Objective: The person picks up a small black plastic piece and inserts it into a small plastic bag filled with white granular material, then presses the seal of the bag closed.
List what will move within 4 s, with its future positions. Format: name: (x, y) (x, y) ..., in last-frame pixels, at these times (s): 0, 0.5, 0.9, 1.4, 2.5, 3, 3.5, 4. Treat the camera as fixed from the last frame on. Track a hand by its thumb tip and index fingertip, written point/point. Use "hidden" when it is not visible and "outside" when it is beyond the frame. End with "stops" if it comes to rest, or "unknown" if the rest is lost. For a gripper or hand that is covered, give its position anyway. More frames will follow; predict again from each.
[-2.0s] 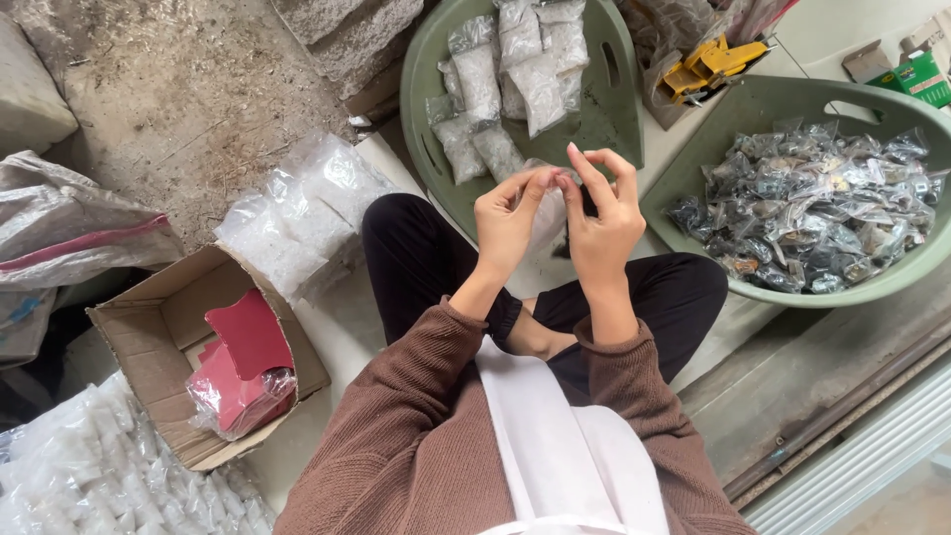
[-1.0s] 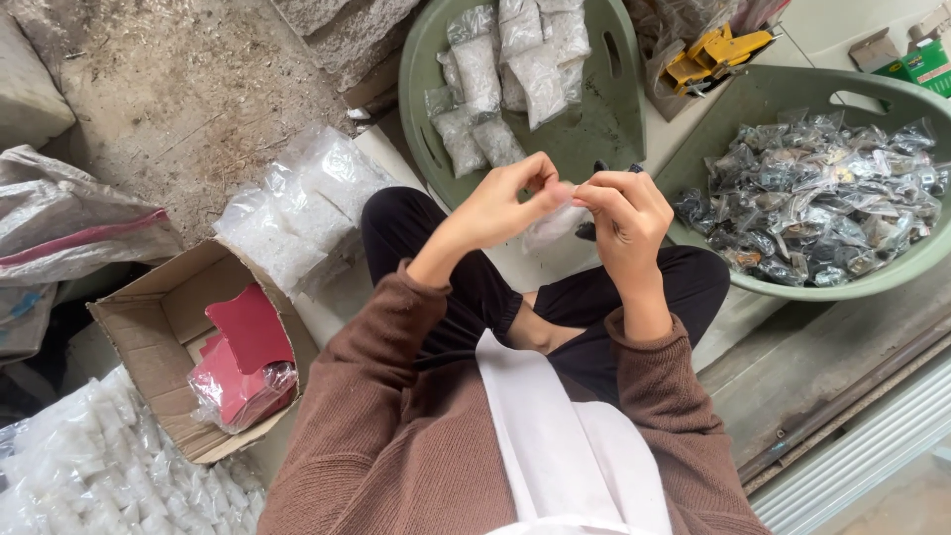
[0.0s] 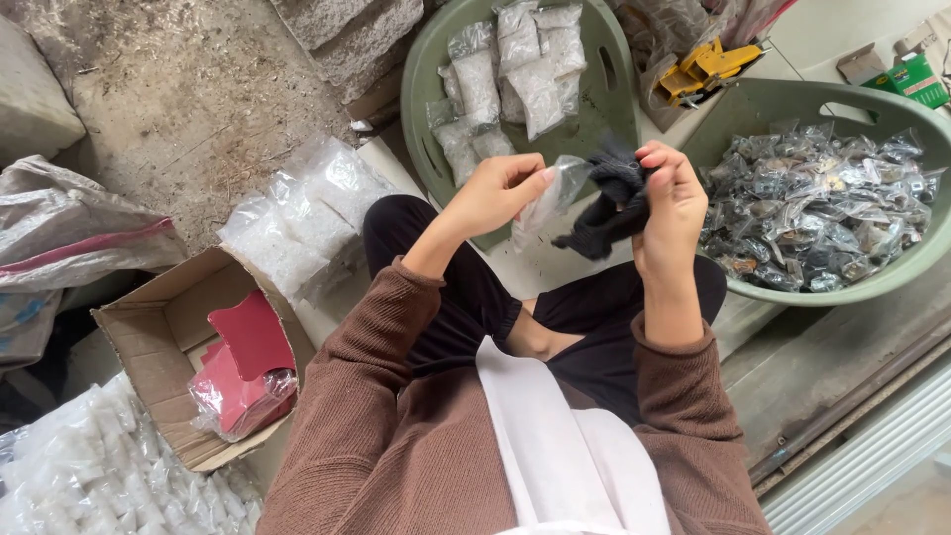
clear bag of white granules: (547, 201) (535, 223) (511, 251) (527, 219) (518, 239) (525, 242) (530, 250) (526, 250)
black cloth: (609, 205) (569, 193) (559, 223) (561, 206) (563, 217) (572, 210) (570, 232) (561, 215)
left hand: (546, 174)/(533, 197) (558, 173)/(546, 199) (564, 174)/(554, 196) (538, 161)/(551, 175) (535, 181)/(545, 197) (550, 180)/(564, 201) (553, 182)/(558, 216) (550, 184)/(563, 205)
right hand: (671, 166)/(652, 170) (550, 210)/(565, 176) (568, 213)/(588, 213) (549, 199)/(576, 181) (549, 227)/(559, 155) (549, 224)/(564, 156) (558, 236)/(558, 189) (563, 232)/(566, 167)

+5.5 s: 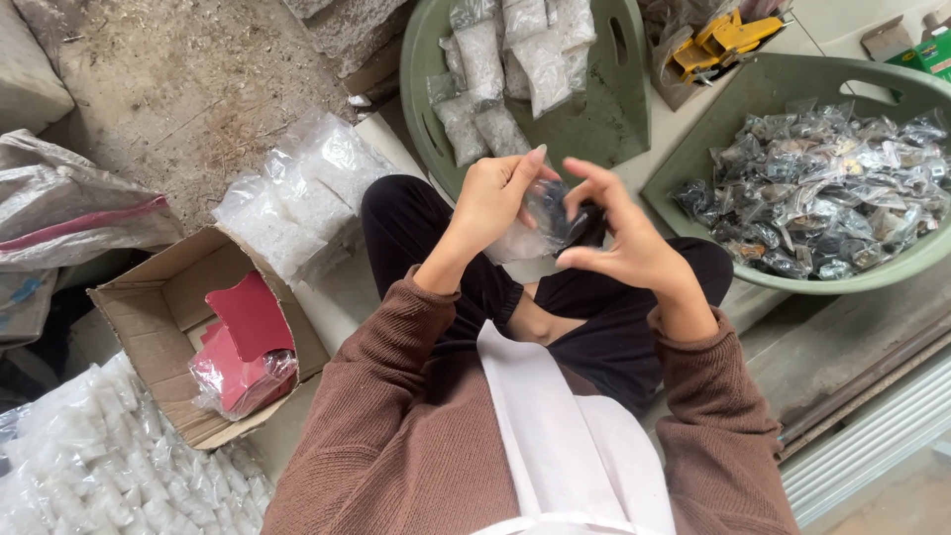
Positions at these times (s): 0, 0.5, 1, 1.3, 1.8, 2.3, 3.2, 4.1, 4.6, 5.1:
clear bag of white granules: (529, 230) (598, 168) (535, 214) (528, 215) (532, 221) (507, 223) (530, 177) (542, 177) (545, 152) (552, 168)
black cloth: (569, 218) (571, 172) (567, 191) (553, 205) (576, 191) (571, 200) (580, 217) (563, 188) (559, 208) (631, 181)
left hand: (540, 151)/(554, 178) (529, 167)/(563, 175) (512, 158)/(551, 151) (523, 157)/(558, 153) (524, 163)/(550, 151) (562, 170)/(575, 158) (490, 104)/(536, 126) (501, 129)/(540, 121) (472, 122)/(514, 104) (528, 213)/(525, 195)
right hand: (555, 263)/(569, 158) (541, 206)/(540, 171) (609, 169)/(606, 136) (563, 187)/(557, 162) (592, 168)/(576, 155) (549, 208)/(564, 216) (592, 219)/(601, 170) (581, 164)/(593, 122) (587, 172)/(555, 149) (671, 177)/(621, 168)

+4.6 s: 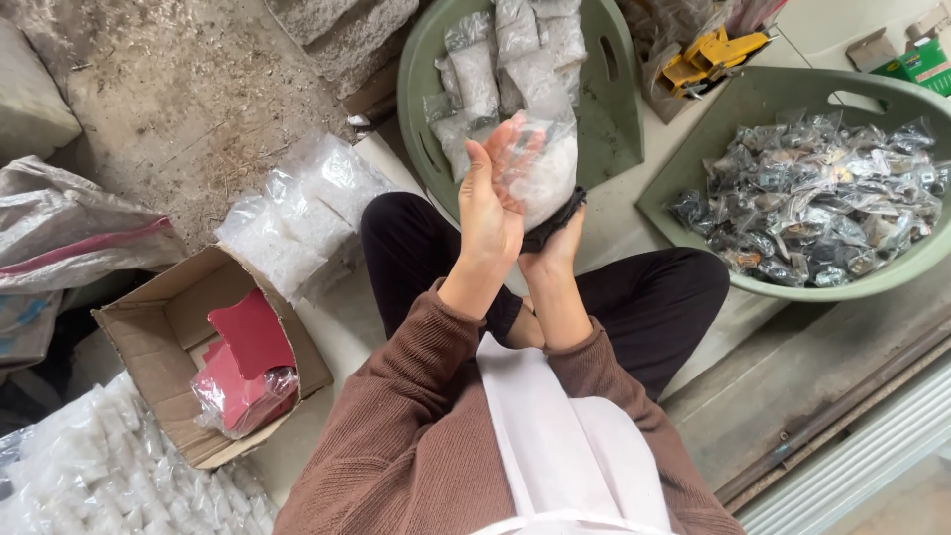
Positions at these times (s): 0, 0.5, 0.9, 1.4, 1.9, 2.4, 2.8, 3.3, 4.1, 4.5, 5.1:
clear bag of white granules: (541, 168) (547, 183) (515, 210) (527, 234) (495, 156) (502, 171) (531, 202) (525, 180) (500, 178) (492, 169) (468, 194)
black cloth: (556, 221) (625, 195) (591, 240) (535, 177) (536, 192) (533, 225) (565, 206) (554, 246) (569, 245) (527, 274) (533, 263)
left hand: (468, 142)/(508, 123) (524, 229)/(521, 211) (484, 178)/(517, 183) (491, 203)/(528, 158) (460, 185)/(508, 147) (461, 179)/(496, 135) (510, 200)/(531, 164) (472, 177)/(495, 135) (436, 173)/(458, 128) (432, 175)/(464, 128) (403, 182)/(437, 140)
right hand: (583, 186)/(551, 164) (664, 191)/(615, 182) (638, 240)/(577, 234) (549, 151)/(553, 94) (503, 211)/(513, 158) (523, 247)/(543, 188) (584, 194)/(575, 139) (569, 235)/(561, 207) (593, 213)/(574, 212) (528, 239)/(539, 263) (533, 225)/(510, 225)

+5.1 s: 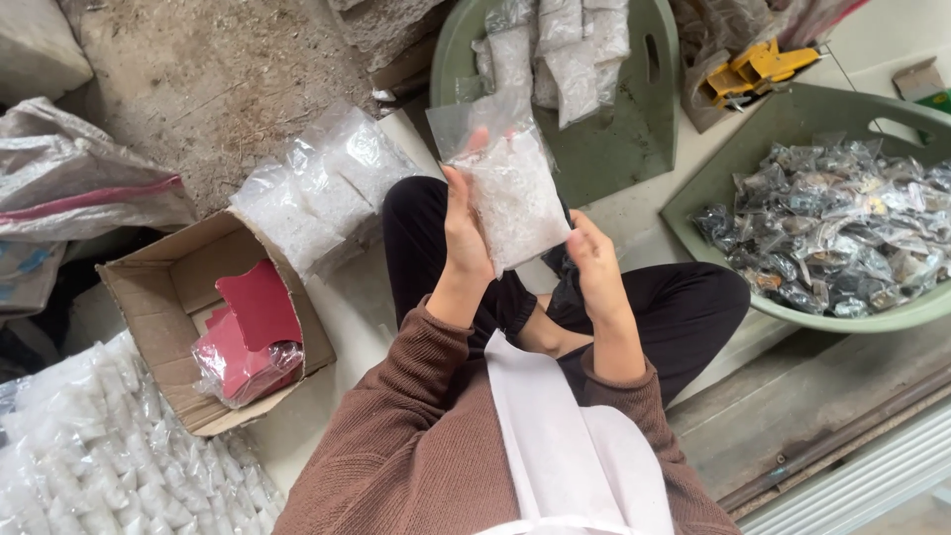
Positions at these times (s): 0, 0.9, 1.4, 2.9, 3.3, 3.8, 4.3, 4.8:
clear bag of white granules: (505, 186) (322, 181) (333, 178) (303, 192) stops
black cloth: (565, 265) (353, 192) (363, 194) (587, 191) (625, 121) (663, 80) (651, 87) (632, 94)
clear bag of white granules: (519, 138) (519, 138) (519, 138) (551, 119) (567, 74) (585, 44) (584, 60) (579, 68)
left hand: (443, 168)/(481, 127) (285, 163)/(293, 177) (324, 171)/(313, 152) (545, 112)/(547, 126) (570, 61)/(563, 82) outside/(583, 27) (566, 16)/(559, 43) (555, 35)/(552, 55)
right hand: (570, 226)/(544, 222) (330, 198)/(331, 166) (358, 205)/(357, 178) (586, 161)/(586, 160) (612, 94)/(630, 65) (643, 41)/(653, 51) (641, 40)/(635, 57) (628, 45)/(632, 56)

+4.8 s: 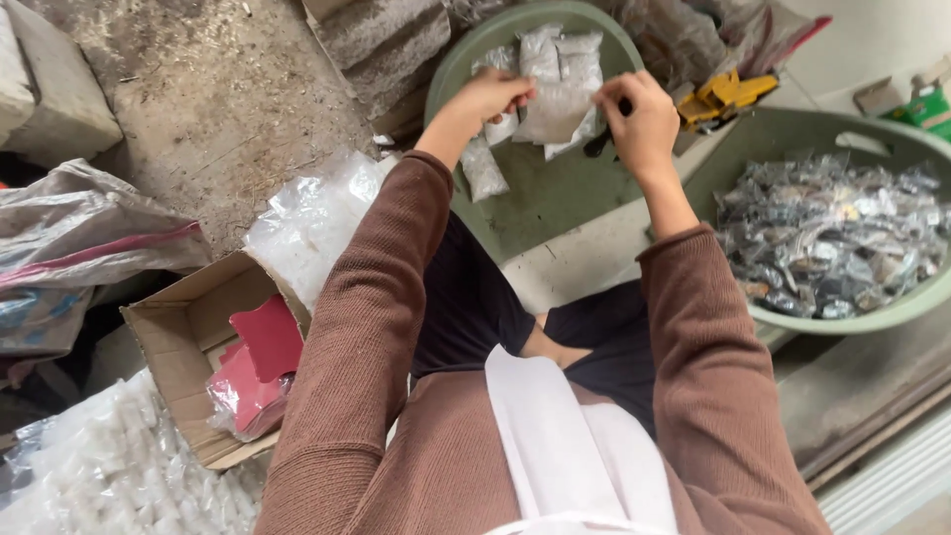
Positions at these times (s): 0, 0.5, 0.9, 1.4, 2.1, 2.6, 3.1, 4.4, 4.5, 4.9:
black cloth: (605, 131) (600, 151) (608, 172) (598, 189) (555, 149) (586, 170) (597, 180) (536, 198) (534, 192) (553, 222)
clear bag of white granules: (556, 111) (559, 147) (554, 157) (543, 156) (543, 161) (562, 166) (566, 177) (531, 199) (531, 205) (515, 174)
left hand: (533, 85)/(531, 101) (532, 132)/(550, 178) (549, 138)/(529, 155) (541, 144)/(523, 120) (547, 163)/(536, 139) (553, 174)/(547, 148) (554, 170)/(553, 152) (500, 174)/(542, 170) (491, 178)/(538, 174) (479, 168)/(524, 154)
right hand: (597, 90)/(601, 98) (587, 123)/(589, 128) (571, 189)/(577, 196) (592, 159)/(605, 152) (550, 178)/(550, 140) (600, 158)/(603, 147) (603, 158)/(590, 166) (511, 211)/(510, 167) (516, 196)/(513, 154) (579, 211)/(547, 184)

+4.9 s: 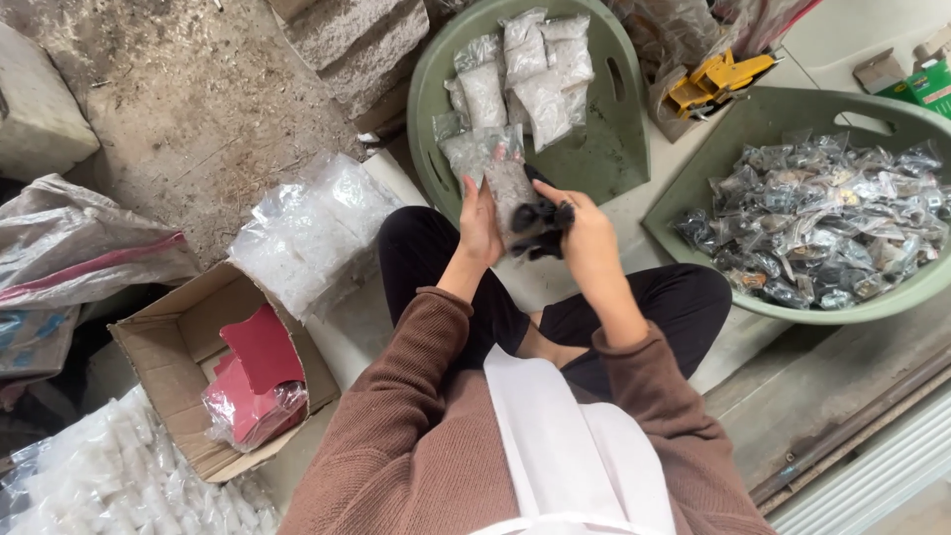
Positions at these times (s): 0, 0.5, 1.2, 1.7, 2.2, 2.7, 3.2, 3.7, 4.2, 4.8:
black cloth: (541, 224) (530, 202) (550, 174) (550, 211) (565, 221) (584, 217) (565, 151) (605, 210) (624, 222) (620, 220)
clear bag of white granules: (498, 178) (521, 187) (529, 169) (517, 166) (529, 166) (551, 175) (547, 142) (567, 208) (579, 223) (575, 225)
left hand: (462, 172)/(508, 153) (484, 192)/(539, 191) (514, 180)/(534, 156) (496, 156)/(485, 155) (485, 151)/(517, 116) (512, 162)/(546, 124) (517, 189)/(537, 147) (530, 173)/(516, 128) (572, 158)/(582, 150) (567, 176)/(578, 166)
right hand: (567, 212)/(533, 186) (502, 226)/(500, 212) (549, 189)/(556, 146) (560, 204)/(580, 176) (584, 194)/(577, 185) (605, 195)/(611, 181) (556, 180)/(580, 127) (581, 190)/(588, 174) (595, 206)/(598, 195) (589, 201)/(596, 190)

